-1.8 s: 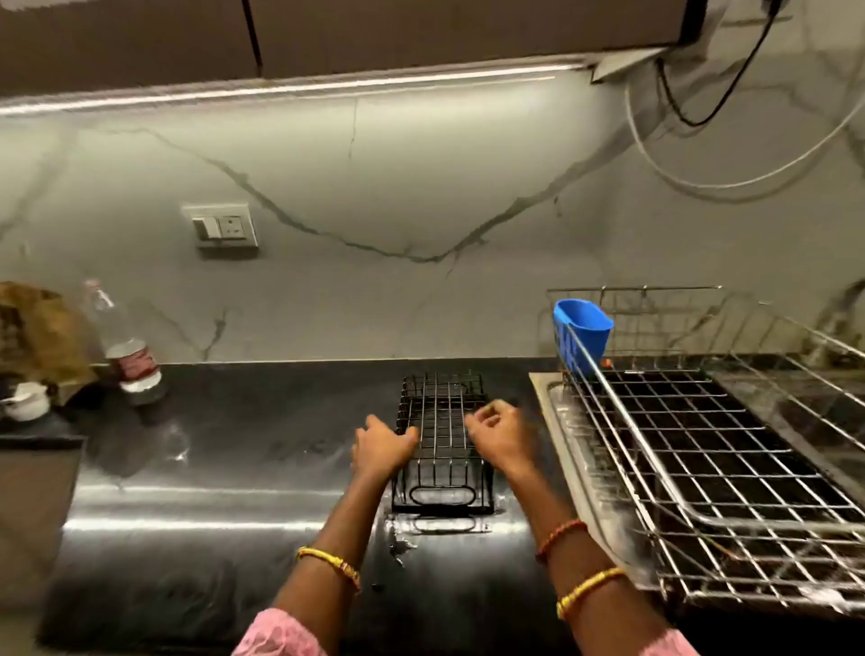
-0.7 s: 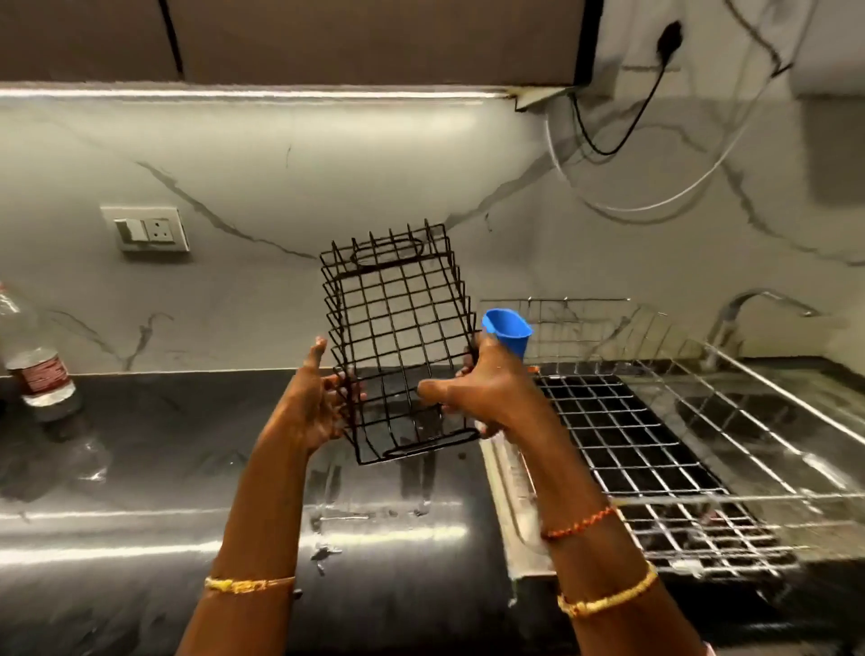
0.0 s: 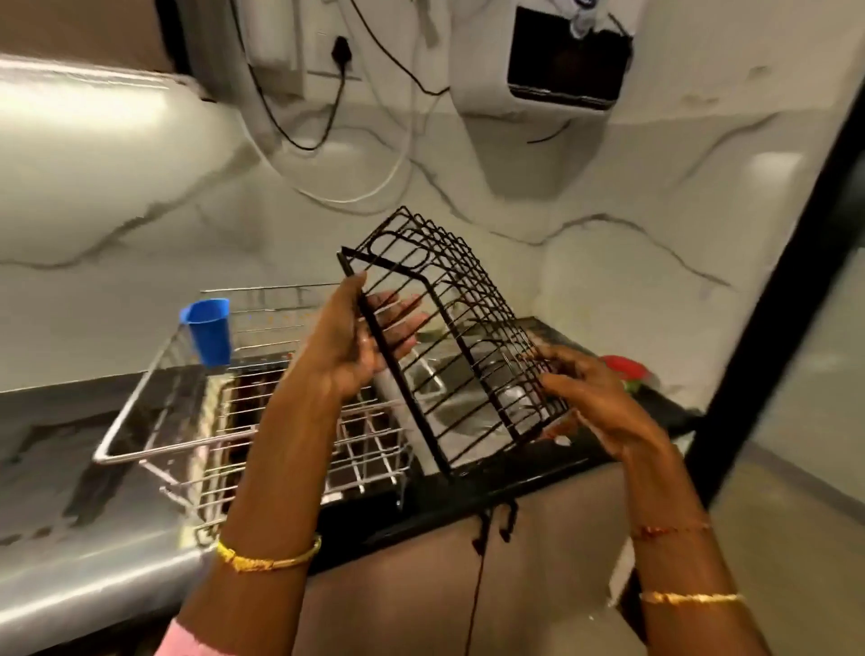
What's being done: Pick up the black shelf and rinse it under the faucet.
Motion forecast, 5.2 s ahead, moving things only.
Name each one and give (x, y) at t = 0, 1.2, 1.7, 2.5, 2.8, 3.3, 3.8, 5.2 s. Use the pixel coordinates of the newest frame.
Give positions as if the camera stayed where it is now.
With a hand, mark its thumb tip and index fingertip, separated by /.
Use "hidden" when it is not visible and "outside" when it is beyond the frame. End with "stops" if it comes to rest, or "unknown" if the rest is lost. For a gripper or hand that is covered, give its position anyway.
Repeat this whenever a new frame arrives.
black wire shelf basket: (453, 345) (520, 348) (501, 355) (490, 366) (487, 366) (499, 356) (481, 360) (483, 354)
metal faucet handle: hidden (470, 316) (470, 316) (462, 320) (455, 326) (463, 319) stops
left hand: (372, 274)/(397, 296) (489, 308)/(502, 314) (462, 322)/(483, 329) (452, 338)/(471, 336) (449, 342)/(469, 340) (465, 327)/(487, 330) (438, 343)/(454, 343) (453, 389)/(472, 397)
right hand: (535, 376)/(529, 350) (527, 389)/(517, 370) (494, 333)/(486, 339) (450, 321)/(454, 320) (449, 332)/(450, 331) (492, 314)/(489, 315) (507, 344)/(499, 364) (494, 311)/(488, 308)

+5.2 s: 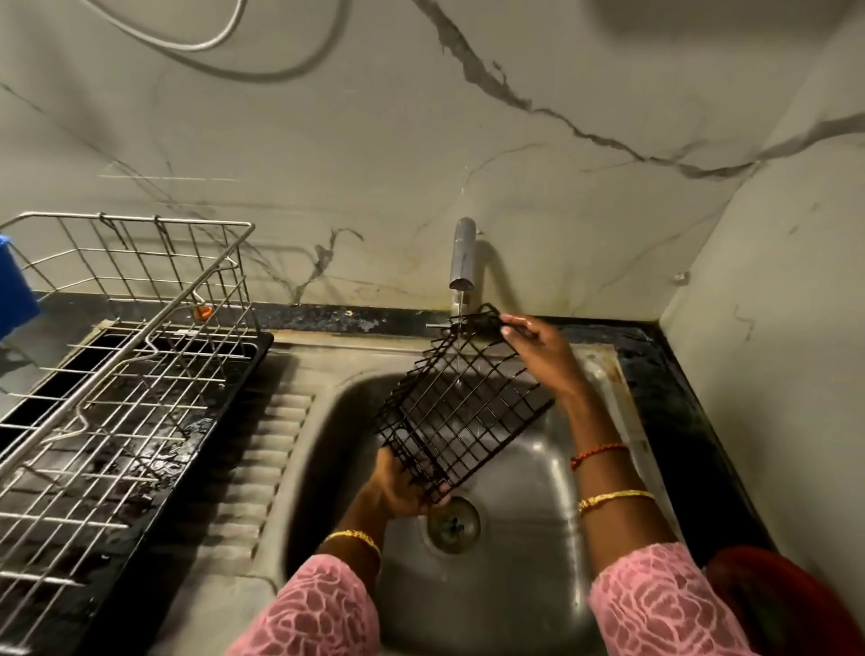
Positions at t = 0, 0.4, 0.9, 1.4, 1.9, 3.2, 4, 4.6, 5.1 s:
black wire shelf basket: (464, 403) (480, 402) (476, 381) (449, 423) (447, 416) (459, 419) (418, 446) (431, 435) (440, 478)
metal faucet handle: (443, 326) (443, 326) hidden hidden hidden hidden (462, 312) (457, 329) (457, 329)
left hand: (397, 439)/(434, 459) (382, 382)/(402, 430) (382, 344)/(400, 342) (441, 341)/(450, 327) (435, 323)/(446, 325) (450, 423)/(416, 394) (382, 451)/(373, 440) (449, 469)/(393, 427) (390, 412)/(419, 429)
right hand: (503, 331)/(499, 318) (563, 345)/(557, 363) (552, 413)/(539, 419) (492, 407)/(519, 365) (496, 364)/(499, 344) (525, 369)/(520, 368) (453, 313)/(452, 310) (464, 349)/(456, 368) (412, 451)/(419, 426)

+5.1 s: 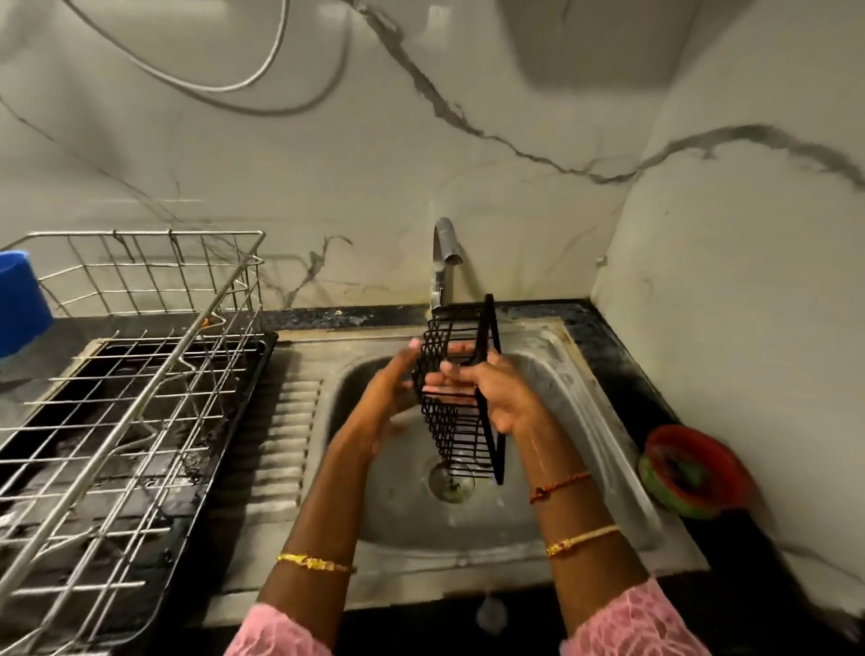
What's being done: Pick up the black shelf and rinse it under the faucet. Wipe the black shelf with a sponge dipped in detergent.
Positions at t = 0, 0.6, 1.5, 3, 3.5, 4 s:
black wire shelf basket: (461, 392) (441, 393) (432, 404) (447, 404) (428, 405) (451, 394)
small green sponge: hidden (687, 489) hidden (666, 400) (494, 343) (460, 327)
left hand: (424, 341)/(436, 367) (407, 422)/(402, 427) (401, 429)/(396, 435) (409, 431)/(406, 436) (444, 408)/(386, 387) (438, 399)/(432, 334)
right hand: (438, 376)/(440, 358) (445, 459)/(438, 440) (655, 466)/(655, 446) (624, 406)/(632, 391) (477, 351)/(475, 341) (464, 328)/(456, 325)

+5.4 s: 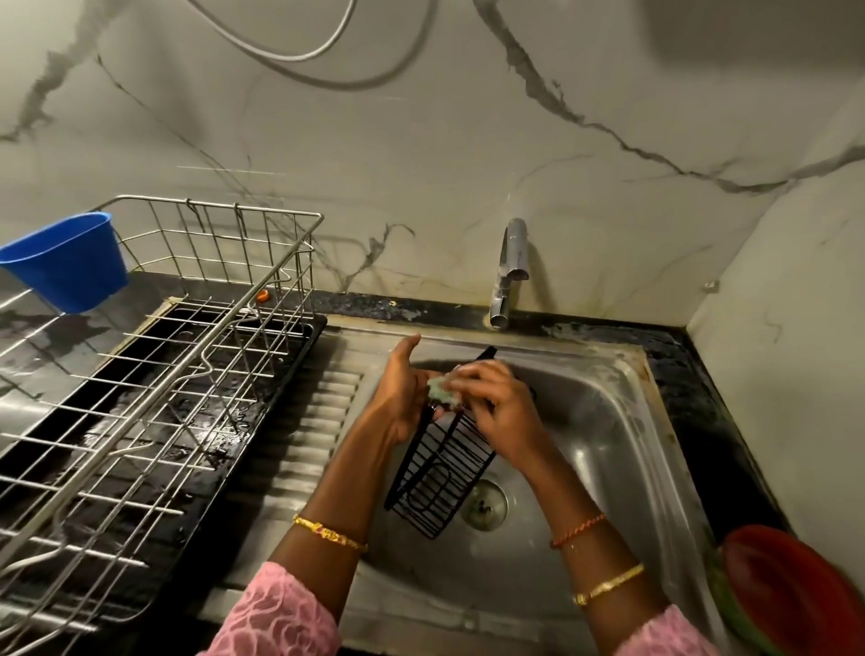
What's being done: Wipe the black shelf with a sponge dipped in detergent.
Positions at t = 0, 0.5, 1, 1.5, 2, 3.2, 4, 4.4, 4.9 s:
black wire shelf basket: (443, 453) (449, 455) (456, 465) (463, 458) (455, 455) (445, 450) (458, 419) (456, 418) (454, 437)
small green sponge: (442, 390) (467, 388) (463, 395) (494, 369) (478, 364) (479, 390) (486, 373) (457, 408) (460, 412)
left hand: (419, 337)/(463, 378) (426, 327)/(480, 389) (428, 331)/(480, 398) (448, 366)/(469, 394) (434, 376)/(449, 396) (423, 385)/(444, 407) (454, 356)/(460, 370) (457, 364)/(463, 374) (452, 380)/(463, 387)
right hand: (468, 388)/(448, 374) (490, 386)/(466, 378) (493, 389)/(468, 381) (514, 368)/(489, 355) (504, 364)/(477, 350) (494, 398)/(483, 386) (502, 369)/(490, 358) (474, 416)/(454, 402) (471, 429)/(451, 417)

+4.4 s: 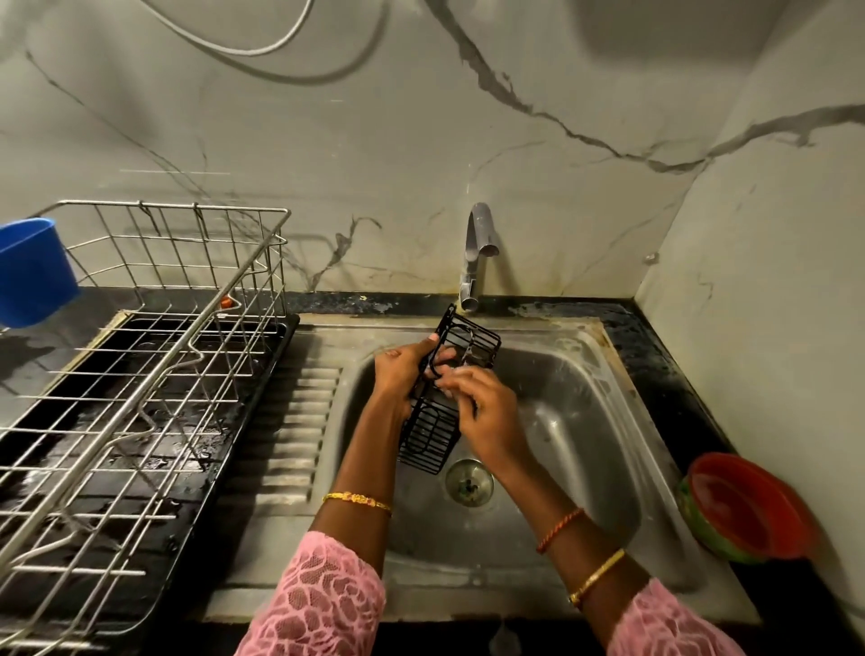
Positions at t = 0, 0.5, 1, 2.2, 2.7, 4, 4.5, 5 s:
black wire shelf basket: (443, 392) (442, 411) (445, 415) (448, 427) (436, 430) (449, 407) stops
small green sponge: (445, 380) (448, 383) (458, 401) (458, 344) (442, 387) (479, 399) (497, 391) (470, 392)
left hand: (439, 341)/(445, 350) (436, 357)/(447, 362) (444, 367)/(460, 368) (421, 347)/(462, 374) (407, 341)/(452, 378) (436, 366)/(450, 359) (435, 356)/(447, 353) (430, 350)/(445, 346)
right hand: (462, 386)/(442, 374) (459, 399)/(440, 389) (469, 397)/(455, 387) (462, 338)/(451, 337) (434, 392)/(427, 374) (494, 410)/(481, 398) (506, 404)/(494, 389) (492, 411)/(475, 395)

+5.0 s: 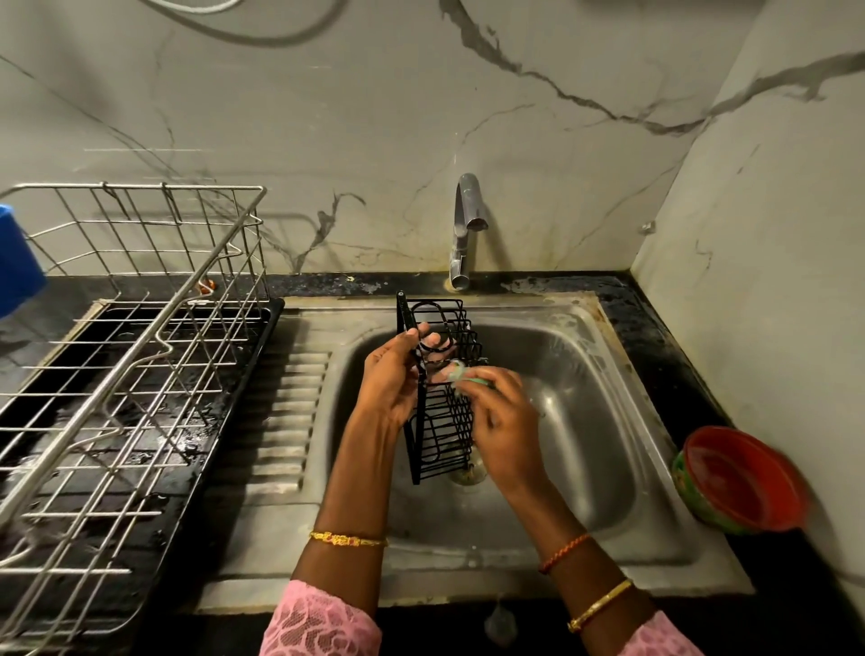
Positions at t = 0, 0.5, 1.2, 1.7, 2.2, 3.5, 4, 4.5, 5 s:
black wire shelf basket: (441, 388) (438, 372) (443, 371) (444, 377) (440, 374) (437, 376) (435, 372) (424, 374) (428, 376)
small green sponge: (461, 375) (500, 366) (452, 364) (460, 350) (446, 359) (452, 350) (459, 349) (443, 327) (452, 332)
left hand: (418, 332)/(434, 328) (406, 337)/(428, 334) (407, 333)/(429, 336) (413, 338)/(434, 343) (408, 338)/(430, 343) (406, 342)/(427, 348) (394, 338)/(416, 343) stops
right hand: (484, 393)/(467, 377) (514, 373)/(509, 354) (458, 369)/(451, 355) (469, 353)/(465, 337) (459, 364)/(448, 349) (468, 360)/(458, 346) (478, 368)/(468, 356) (460, 336)/(449, 325) (476, 349)/(465, 339)

